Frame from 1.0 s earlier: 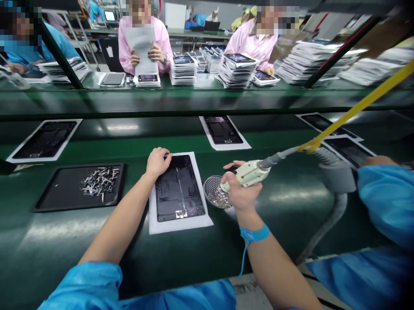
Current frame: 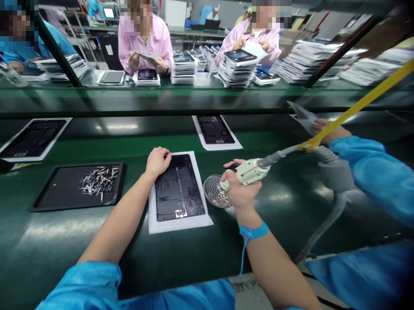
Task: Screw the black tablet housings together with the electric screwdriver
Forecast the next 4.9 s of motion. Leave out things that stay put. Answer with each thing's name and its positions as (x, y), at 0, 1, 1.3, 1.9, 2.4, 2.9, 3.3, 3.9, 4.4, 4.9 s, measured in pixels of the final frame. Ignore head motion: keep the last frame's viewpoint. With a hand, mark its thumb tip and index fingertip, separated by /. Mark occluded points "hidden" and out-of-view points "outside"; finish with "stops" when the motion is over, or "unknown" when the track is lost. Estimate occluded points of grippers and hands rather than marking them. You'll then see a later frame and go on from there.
white electric screwdriver: (249, 172) (249, 171) (249, 170) (240, 184) (204, 199) (220, 188) (242, 180) (240, 176) (238, 173) (235, 173)
black tablet housing on white sheet: (179, 189) (179, 189) (179, 189) (179, 189) (179, 189) (179, 189) (176, 186) (141, 130) (98, 147) (98, 147)
left hand: (170, 154)/(170, 157) (170, 154)/(170, 157) (171, 154)/(170, 157) (171, 154)/(172, 157) (172, 154)/(172, 158) (164, 171)/(156, 172) (149, 185)/(148, 187) (111, 130)/(106, 129) (181, 148)/(179, 147) (175, 148)/(174, 151)
right hand: (225, 169)/(233, 163) (227, 167)/(234, 162) (227, 167)/(235, 162) (217, 182)/(223, 173) (183, 203)/(189, 188) (198, 191)/(202, 180) (218, 178)/(224, 171) (219, 174)/(224, 169) stops

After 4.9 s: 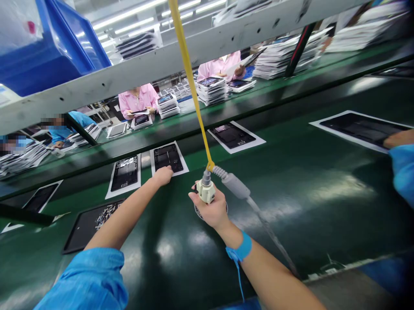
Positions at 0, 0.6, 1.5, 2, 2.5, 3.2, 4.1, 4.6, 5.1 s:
black tablet housing on white sheet: (168, 158) (163, 160) (179, 264) (179, 266) (181, 263) stops
left hand: (170, 175)/(171, 177) (164, 176)/(167, 178) outside (174, 298)/(173, 290) (112, 228)/(114, 229) (112, 228)/(114, 230) (151, 224)/(155, 224) (159, 237)/(158, 225) (176, 212)/(172, 207)

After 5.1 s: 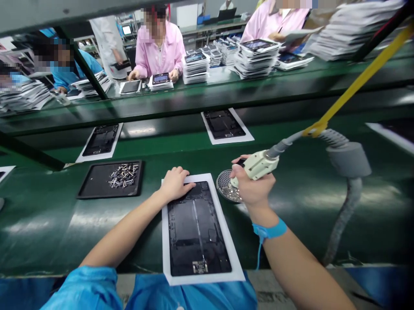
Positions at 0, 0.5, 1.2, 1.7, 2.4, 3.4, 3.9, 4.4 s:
white electric screwdriver: (258, 165) (254, 167) (254, 168) (223, 165) (179, 170) (263, 168) (260, 167) (257, 167)
black tablet housing on white sheet: (196, 227) (196, 227) (196, 227) (196, 227) (196, 227) (196, 223) (190, 180) (190, 180)
left hand: (192, 183)/(187, 177) (189, 178)/(189, 177) (172, 183)/(172, 187) (175, 183)/(175, 187) (176, 183)/(177, 188) (192, 178)/(189, 181) (185, 150)/(184, 153) (185, 151)/(184, 153)
right hand: (232, 164)/(239, 159) (228, 167)/(236, 161) (227, 167)/(236, 160) (200, 167)/(206, 159) (162, 175)/(169, 165) (235, 167)/(244, 158) stops

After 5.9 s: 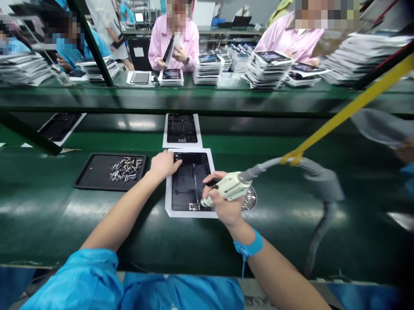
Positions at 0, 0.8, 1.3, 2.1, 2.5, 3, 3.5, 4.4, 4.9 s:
white electric screwdriver: (230, 188) (264, 181) (259, 179) (259, 178) (257, 176) (259, 174) stops
black tablet housing on white sheet: (191, 182) (188, 172) (130, 122) (106, 130) stops
black tablet housing on white sheet: (182, 128) (182, 128) (182, 128) (182, 128) (173, 125) (205, 224) (206, 239) (202, 235) (202, 235)
left hand: (181, 161)/(172, 160) (158, 163)/(159, 159) (103, 123)/(98, 121) (162, 145)/(167, 144) (159, 145)/(162, 147) (201, 273)/(201, 267) (204, 280)/(200, 266) (130, 170)/(134, 170) (171, 185)/(168, 186)
right hand: (209, 190)/(216, 175) (239, 177)/(245, 169) (235, 175)/(240, 170) (236, 175)/(242, 169) stops

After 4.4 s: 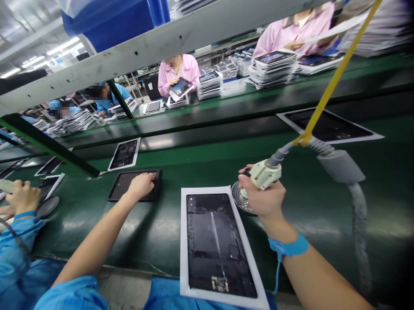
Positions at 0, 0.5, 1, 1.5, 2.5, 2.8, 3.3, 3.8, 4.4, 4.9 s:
white electric screwdriver: (264, 175) (264, 174) (264, 174) (267, 174) (262, 176) (262, 177) (232, 176) (197, 178) (201, 176) (200, 175)
left hand: (148, 183)/(152, 183) (181, 193)/(180, 194) (186, 197)/(188, 199) (191, 204)/(190, 199) (186, 194)/(190, 196) (186, 196)/(191, 196) (187, 195)/(192, 197) (191, 195)/(190, 199) (190, 195)/(192, 198) (190, 201)/(192, 201)
right hand: (238, 174)/(245, 169) (238, 174)/(245, 168) (238, 175)/(245, 169) (239, 174)/(246, 169) (237, 176)/(244, 171) (237, 177)/(245, 170) (210, 178)/(215, 171) (182, 183)/(187, 173) (184, 180)/(190, 172) (184, 178)/(190, 172)

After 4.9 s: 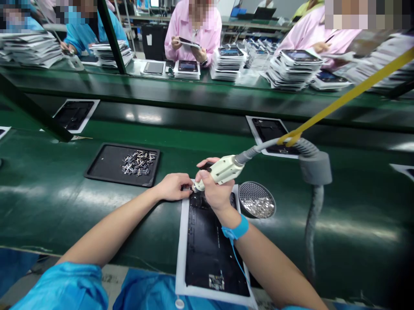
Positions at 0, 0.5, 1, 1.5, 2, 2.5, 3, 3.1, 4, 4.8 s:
white electric screwdriver: (223, 171) (226, 171) (227, 173) (227, 174) (225, 175) (226, 174) (216, 174) (215, 174) (304, 190) (298, 187)
black tablet housing on white sheet: (214, 241) (214, 241) (214, 241) (214, 241) (214, 241) (214, 241) (214, 241) (214, 241) (216, 237) (214, 197)
left hand: (189, 192)/(190, 192) (192, 189)/(191, 193) (193, 190)/(189, 195) (196, 190)/(188, 196) (192, 189)/(189, 194) (190, 182)/(190, 189) (190, 178)/(189, 182) (190, 178)/(188, 182) (210, 186)/(205, 188) (206, 160)/(203, 162)
right hand: (200, 171)/(207, 164) (203, 170)/(211, 163) (201, 172)/(211, 163) (200, 172)/(211, 163) (199, 175)/(210, 163) (199, 174)/(210, 164) (194, 176)/(203, 165) (193, 176)/(202, 166) (269, 183)/(281, 176) (266, 181)/(277, 174)

